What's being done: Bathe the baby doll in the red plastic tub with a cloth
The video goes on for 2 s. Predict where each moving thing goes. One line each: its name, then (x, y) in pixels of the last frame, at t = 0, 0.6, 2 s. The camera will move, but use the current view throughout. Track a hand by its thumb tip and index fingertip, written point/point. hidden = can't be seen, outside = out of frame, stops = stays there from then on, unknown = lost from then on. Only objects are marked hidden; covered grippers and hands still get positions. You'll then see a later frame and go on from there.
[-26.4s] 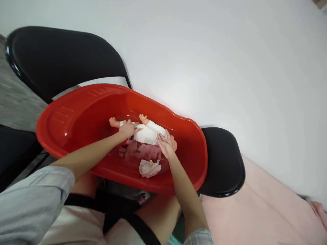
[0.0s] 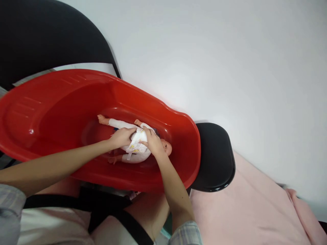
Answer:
right hand: (140, 142)/(141, 127) (144, 140)/(141, 125) (146, 138)/(145, 125)

